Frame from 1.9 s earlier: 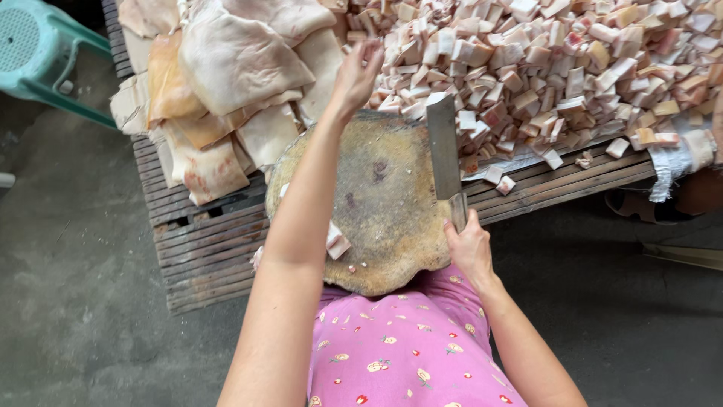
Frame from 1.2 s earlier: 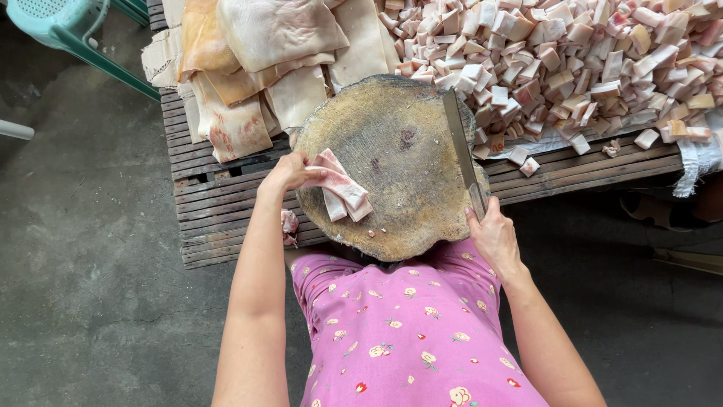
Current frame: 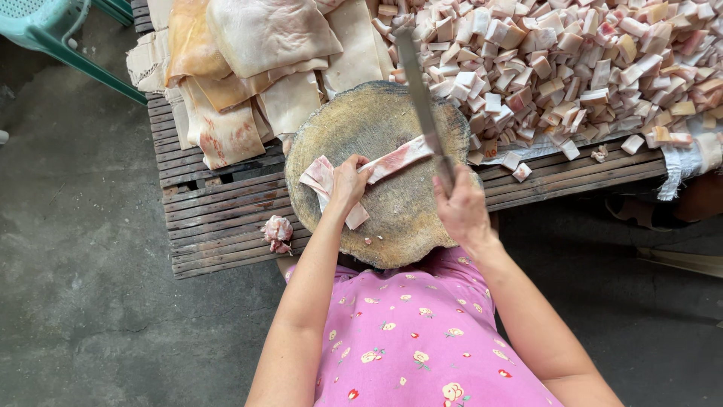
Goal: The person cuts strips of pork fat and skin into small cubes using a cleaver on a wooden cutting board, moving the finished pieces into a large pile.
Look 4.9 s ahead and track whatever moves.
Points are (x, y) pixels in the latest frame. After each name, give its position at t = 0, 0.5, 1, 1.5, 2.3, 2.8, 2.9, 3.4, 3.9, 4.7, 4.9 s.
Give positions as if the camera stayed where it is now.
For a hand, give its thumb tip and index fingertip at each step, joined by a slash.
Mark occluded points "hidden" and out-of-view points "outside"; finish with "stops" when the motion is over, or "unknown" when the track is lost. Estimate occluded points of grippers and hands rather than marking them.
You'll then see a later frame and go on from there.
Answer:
steel cleaver: (425, 111) (444, 86) (446, 87) (429, 108) (401, 112) (382, 121) (396, 123) (475, 139) (478, 140) (471, 140) (470, 139)
red-streaked pork fat strip: (395, 159) (386, 161) (396, 158) (403, 160) (404, 156) (413, 148) (429, 148) (428, 149) hidden hidden hidden
left hand: (371, 168)/(365, 162) (372, 166)/(368, 160) (380, 163)/(375, 159) (385, 163)/(381, 160) (365, 158)/(364, 151) (387, 178)/(384, 172) (374, 169)/(371, 160) (416, 165)/(417, 151) (456, 10)/outside (447, 13)/outside (389, 46)/(398, 24)
right hand: (436, 182)/(447, 180) (443, 172)/(457, 162) (452, 177)/(466, 175) (447, 182)/(458, 175) (416, 196)/(427, 184) (400, 177)/(412, 178) (414, 175)/(419, 179) (469, 198)/(479, 203) stops

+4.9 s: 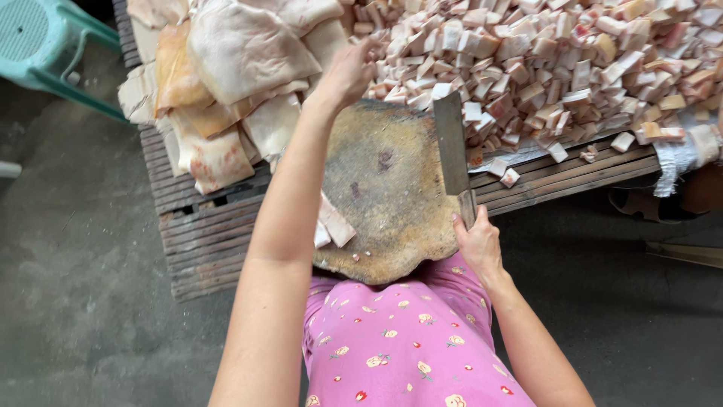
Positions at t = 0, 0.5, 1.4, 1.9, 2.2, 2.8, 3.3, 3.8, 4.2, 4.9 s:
steel cleaver: (453, 155) (446, 156) (429, 147) (397, 149) (403, 101) (401, 109) (394, 121) (371, 168) (449, 151) (453, 162)
pale pork fat strip: (333, 220) (320, 220) (362, 179) (358, 183) (363, 176) (370, 179) (368, 182) (384, 174) (394, 171) (402, 169)
left hand: (366, 68)/(374, 45) (311, 195)/(297, 183) (349, 183)/(344, 170) (347, 182)/(345, 179) (351, 181)/(349, 178) (361, 182)/(361, 180) (360, 186)/(360, 181) (354, 193)/(353, 187) (396, 174)/(383, 157) (397, 177)/(394, 178)
right hand: (454, 215)/(469, 215) (454, 217)/(470, 213) (443, 211)/(456, 202) (419, 202)/(435, 200) (415, 190)/(429, 185) (415, 204)/(429, 200) (416, 213)/(431, 209) (400, 221)/(414, 221) (452, 218)/(464, 217) (455, 225)/(467, 222)

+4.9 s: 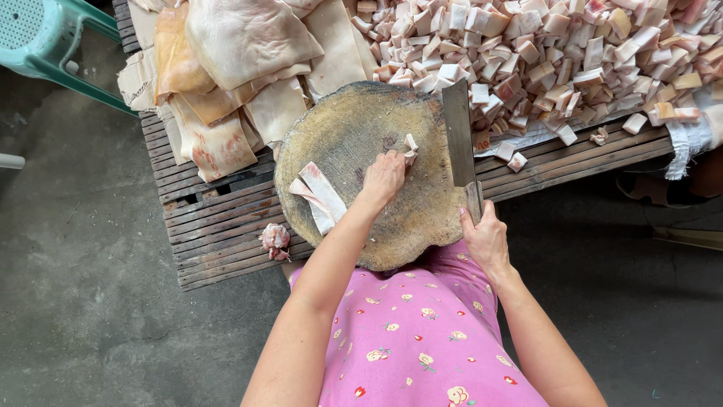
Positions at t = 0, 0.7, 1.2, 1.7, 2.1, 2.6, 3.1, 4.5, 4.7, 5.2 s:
steel cleaver: (460, 145) (463, 146) (463, 144) (392, 171) (383, 184) (430, 142) (451, 150) (490, 69) (448, 135) (434, 156)
pale pork fat strip: (408, 153) (410, 137) (388, 166) (368, 170) (374, 173) (377, 170) hidden hidden hidden hidden
long white pork fat strip: (324, 192) (324, 192) (324, 192) (324, 192) (324, 192) (324, 192) (324, 192) (329, 199) (328, 203) (364, 173)
left hand: (402, 161)/(399, 163) (417, 141)/(410, 144) (397, 161)/(387, 178) (364, 167)/(353, 164) (367, 172)/(366, 172) (380, 208)/(381, 191) (388, 173)/(382, 151) (318, 175)/(313, 169) (327, 176)/(326, 169) (353, 173)/(349, 170)
right hand: (462, 208)/(475, 206) (463, 209)/(475, 207) (464, 207)/(477, 206) (421, 234)/(430, 232) (409, 241)/(424, 235) (445, 210)/(456, 208) (457, 213)/(469, 212) (489, 146)/(503, 146) (465, 199)/(478, 194) (446, 214)/(460, 212)

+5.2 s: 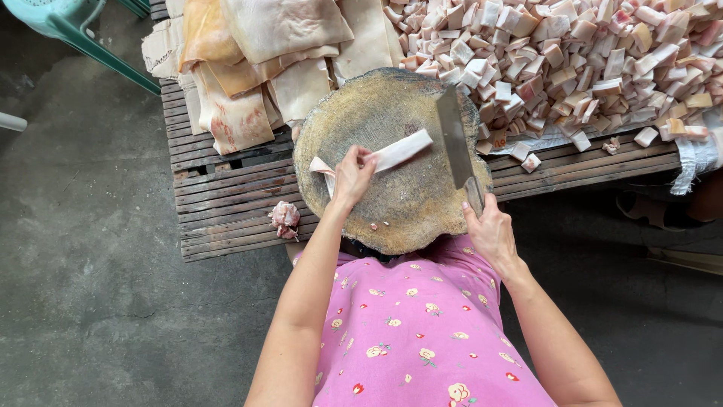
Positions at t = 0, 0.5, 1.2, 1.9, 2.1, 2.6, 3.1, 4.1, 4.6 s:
steel cleaver: (458, 147) (416, 130) (414, 135) (421, 120) (443, 74) (421, 83) (395, 131) (482, 138) (481, 135)
long white pork fat strip: (393, 153) (393, 155) (393, 155) (390, 159) (399, 155) (395, 156) (415, 131) (435, 150) hidden
left hand: (375, 157)/(371, 154) (365, 161)/(362, 157) (368, 163)/(366, 160) (379, 160)/(376, 158) (389, 156)/(385, 156) (383, 153)/(385, 149) (394, 172)/(387, 163) (428, 151)/(430, 143) outside
right hand: (464, 204)/(477, 204) (433, 183)/(451, 173) (434, 189)/(449, 186) (439, 179)/(455, 179) (443, 168)/(456, 165) (439, 172)/(454, 170) (421, 184)/(432, 188) (474, 196)/(485, 201) (473, 194)/(487, 196)

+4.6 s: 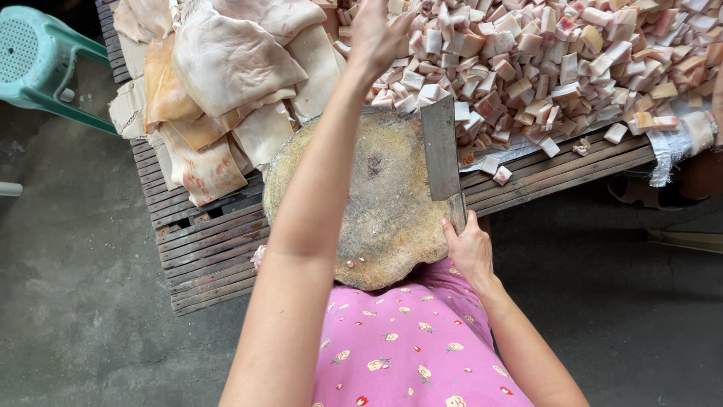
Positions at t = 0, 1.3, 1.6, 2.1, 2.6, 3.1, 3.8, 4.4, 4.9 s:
steel cleaver: (443, 158) (415, 175) (374, 134) (383, 149) (372, 167) (366, 184) (363, 175) (439, 167) (448, 165)
tapered pork fat strip: hidden (364, 196) (364, 199) (358, 200) (355, 200) (361, 198) (352, 201) (382, 163) (383, 92)
left hand: (415, 12)/outside (345, 194)/(342, 193) (344, 209)/(339, 206) (344, 203)/(343, 201) (345, 201)/(344, 199) (348, 197)/(346, 193) (347, 196)/(343, 191) (392, 172)/(390, 146) (391, 114)/(397, 110)
right hand: (442, 219)/(458, 217) (431, 228)/(445, 224) (407, 220)/(422, 210) (407, 205)/(421, 208) (401, 220)/(416, 218) (394, 230)/(409, 220) (394, 229)/(405, 232) (445, 229)/(460, 227) (449, 224)/(460, 226)

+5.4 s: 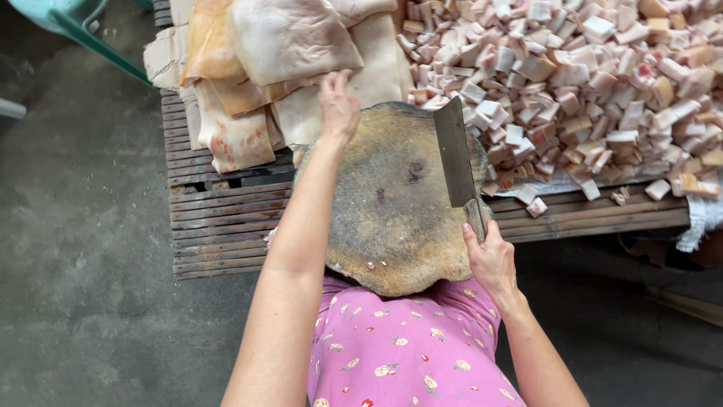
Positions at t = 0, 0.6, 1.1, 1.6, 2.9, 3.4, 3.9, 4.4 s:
steel cleaver: (458, 163) (447, 169) (444, 169) (467, 178) (455, 120) (401, 169) (385, 108) (438, 142)
large pale pork skin slab: (293, 37) (293, 35) (285, 9) (379, 141) (367, 194) (374, 196) (371, 194) (366, 202)
left hand: (350, 98)/(349, 69) (296, 71)/(310, 48) (257, 10)/outside (323, 134)/(322, 118) (349, 222)/(306, 184) (388, 173)/(382, 146) (390, 173)/(388, 164) (373, 188)/(386, 178)
right hand: (466, 227)/(476, 229) (451, 226)/(472, 221) (449, 229)/(467, 225) (467, 237)/(473, 244) (456, 216)/(474, 208) (417, 229)/(434, 224) (400, 174)/(418, 165) (450, 215)/(464, 208)

